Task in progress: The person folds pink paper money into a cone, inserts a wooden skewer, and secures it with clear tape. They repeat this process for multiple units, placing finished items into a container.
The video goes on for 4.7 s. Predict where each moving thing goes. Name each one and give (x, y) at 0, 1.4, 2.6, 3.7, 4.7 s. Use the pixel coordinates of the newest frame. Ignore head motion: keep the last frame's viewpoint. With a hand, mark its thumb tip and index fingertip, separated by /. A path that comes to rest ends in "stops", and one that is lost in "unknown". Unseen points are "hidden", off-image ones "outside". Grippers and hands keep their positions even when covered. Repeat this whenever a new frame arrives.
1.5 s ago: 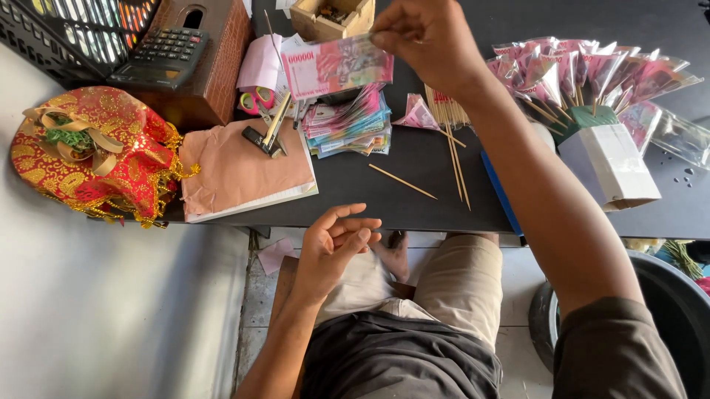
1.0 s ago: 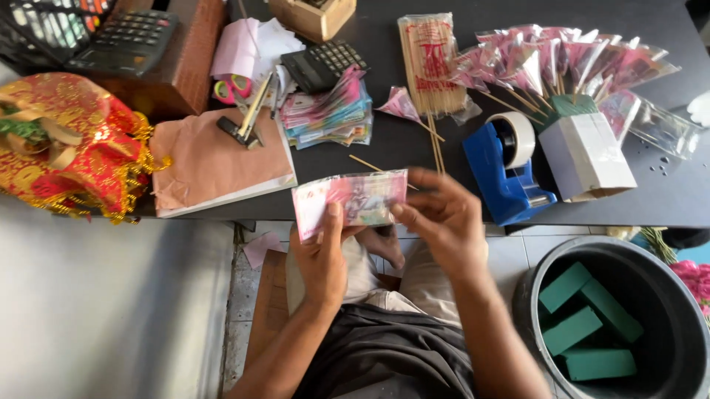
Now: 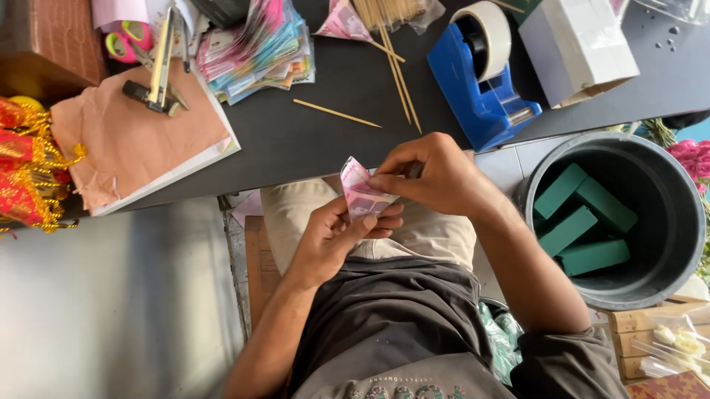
pink banknote: (364, 193) (369, 205) (324, 228) (373, 188) (378, 202)
left hand: (374, 217)/(385, 200) (371, 227)/(376, 199) (309, 222)/(330, 178) (362, 206)/(368, 202) (363, 213)/(364, 193)
right hand: (378, 182)/(377, 185) (378, 190)/(376, 190) (356, 215)/(346, 218) (383, 194)/(385, 197) (382, 207)/(388, 198)

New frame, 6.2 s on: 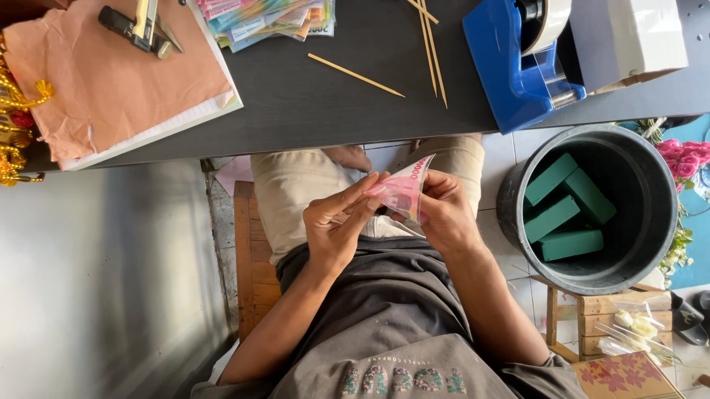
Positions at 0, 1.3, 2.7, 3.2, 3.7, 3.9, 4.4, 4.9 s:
pink banknote: (404, 188) (418, 234) (403, 208) (395, 198) (391, 182) (397, 185) (393, 185) (391, 191)
left hand: (382, 201)/(377, 173) (384, 236)/(379, 231) (382, 220)/(386, 195) (372, 208)/(376, 192) (375, 199)/(378, 184) (378, 202)/(382, 188) (373, 200)/(383, 192) (373, 205)/(371, 176)
right hand: (392, 189)/(403, 194) (400, 223)/(412, 220) (396, 206)/(406, 185) (395, 191)/(404, 191) (389, 184)/(398, 190) (395, 189)/(404, 194) (390, 186)/(403, 196) (393, 190)/(402, 201)

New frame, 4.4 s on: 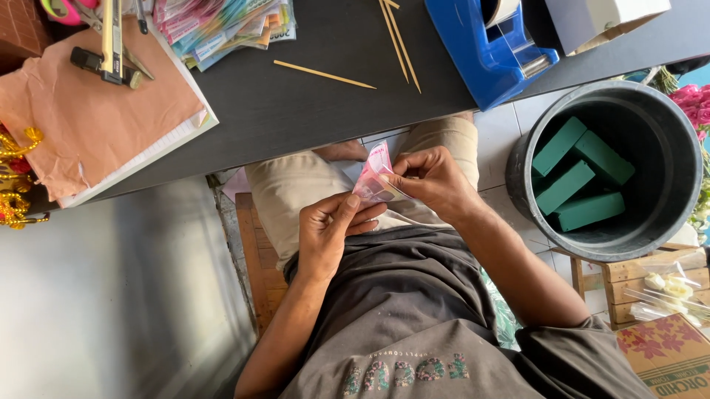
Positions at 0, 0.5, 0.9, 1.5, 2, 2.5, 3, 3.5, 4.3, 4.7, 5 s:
pink banknote: (377, 180) (376, 185) (369, 185) (368, 185) (309, 189) (300, 204) (311, 206) (315, 198) (288, 179) (297, 186) (316, 205)
wooden skewer: (324, 74) (324, 74) (324, 74) (324, 74) (324, 74) (324, 74) (324, 74) (324, 74) (342, 174) (392, 168) (381, 232)
left hand: (359, 196)/(370, 187) (361, 201)/(355, 173) (354, 205)/(348, 177) (353, 202)/(346, 176) (331, 215)/(330, 181) (309, 207)/(309, 172) (327, 201)/(314, 167) (325, 203)/(321, 187) (296, 192)/(294, 183) (307, 196)/(306, 183) (325, 213)/(326, 203)
right hand: (373, 181)/(388, 189) (378, 184)/(389, 194) (376, 187)/(382, 198) (375, 184)/(381, 189) (331, 199)/(328, 198) (328, 207)/(350, 219) (327, 207)/(338, 191) (321, 188)/(322, 177) (361, 173)/(346, 175) (382, 186)/(366, 161) (349, 216)/(341, 201)

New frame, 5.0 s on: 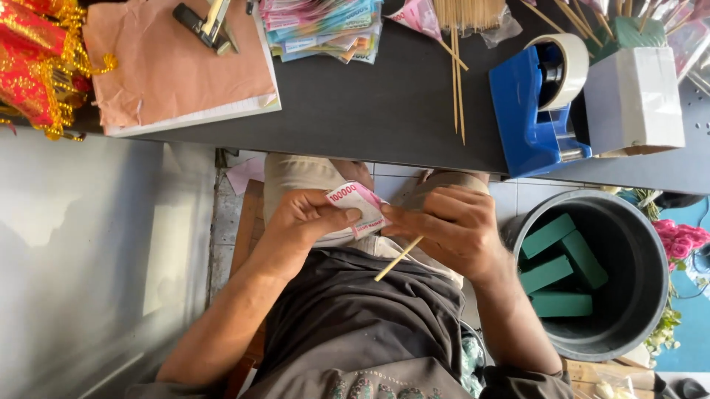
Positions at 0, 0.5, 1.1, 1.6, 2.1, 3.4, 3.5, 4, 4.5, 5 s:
pink banknote: (358, 207) (373, 220) (379, 220) (371, 206) (377, 210) (366, 214) (366, 217) (372, 221) (484, 220) (502, 195)
wooden skewer: (406, 252) (418, 261) (433, 265) (415, 222) (416, 219) (421, 228) (421, 232) (427, 238) (494, 258) (502, 231)
left hand: (360, 218)/(364, 209) (375, 232)/(381, 219) (379, 228)/(385, 217) (377, 216)/(381, 209) (379, 216)/(382, 210) (372, 224)/(352, 208) (370, 226)/(352, 211) (377, 233)/(361, 214) (479, 227)/(538, 158) (490, 206)/(564, 127)
right hand: (388, 226)/(387, 210) (396, 243)/(396, 221) (404, 238)/(408, 223) (425, 220)/(423, 223) (428, 214)/(426, 221) (585, 149)/(570, 136) (584, 140)/(560, 138) (587, 134)/(577, 144) (597, 135)/(595, 149) (596, 163)/(592, 176)

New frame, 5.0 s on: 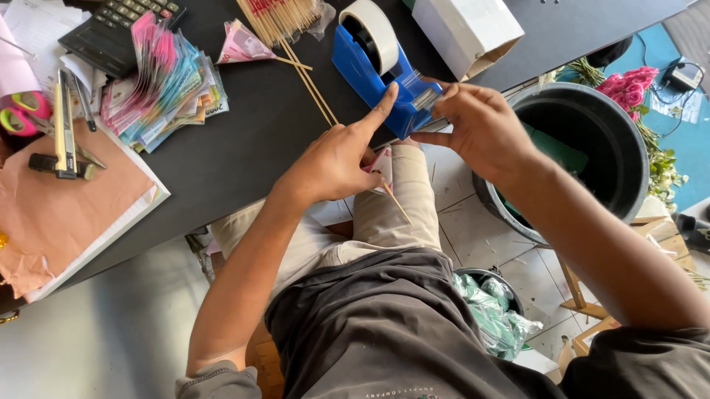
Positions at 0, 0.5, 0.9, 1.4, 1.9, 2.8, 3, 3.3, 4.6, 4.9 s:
pink banknote: (382, 168) (335, 176) (313, 211) (306, 218) (293, 224) (289, 226) (301, 239) (305, 233) (274, 229) (270, 233)
wooden skewer: (395, 201) (401, 172) (376, 177) (370, 166) (355, 166) (348, 173) (361, 181) (361, 177) (340, 219) (343, 220)
left hand: (378, 182)/(396, 83) (350, 188)/(330, 143) (331, 218)/(303, 188) (325, 218)/(300, 196) (310, 225)/(297, 204) (303, 227)/(284, 202) (320, 237)/(296, 218) (319, 232)/(292, 214) (304, 232)/(254, 192) (291, 229)/(244, 191)
right hand: (440, 98)/(441, 111) (471, 152)/(465, 156) (355, 217)/(376, 173) (334, 205)/(368, 196) (314, 222)/(359, 188) (331, 209)/(342, 161) (311, 224)/(325, 171) (335, 188)/(332, 158) (350, 221)/(339, 216) (365, 213)/(354, 210)

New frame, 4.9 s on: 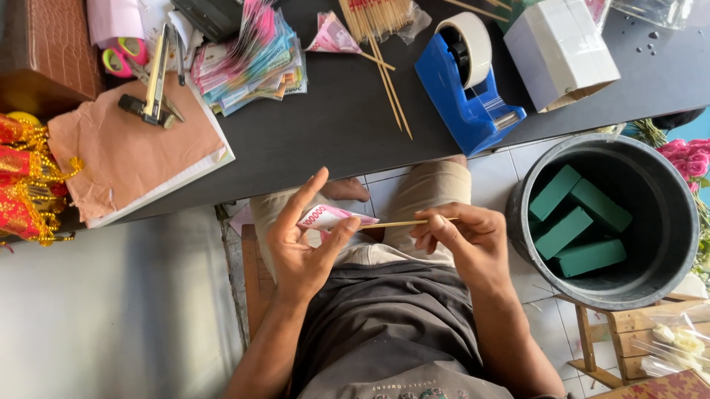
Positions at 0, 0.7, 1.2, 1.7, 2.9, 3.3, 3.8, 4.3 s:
pink banknote: (332, 218) (311, 194) (298, 215) (293, 223) (301, 240) (314, 219) (321, 54) (328, 16)
wooden skewer: (405, 223) (367, 233) (360, 253) (365, 236) (371, 239) (384, 224) (369, 108) (371, 70)
left hand: (354, 220)/(318, 173) (334, 220)/(329, 190) (337, 250)/(330, 193) (273, 233)/(300, 198) (321, 245)/(331, 236) (301, 240)/(309, 177) (320, 233)/(324, 214) (334, 236)/(328, 222)
right hand: (427, 220)/(415, 216) (384, 249)/(382, 236) (385, 268)/(377, 261) (390, 246)/(383, 240) (398, 241)/(388, 237) (402, 237)/(399, 229) (392, 133)/(386, 125) (370, 82)/(377, 63)

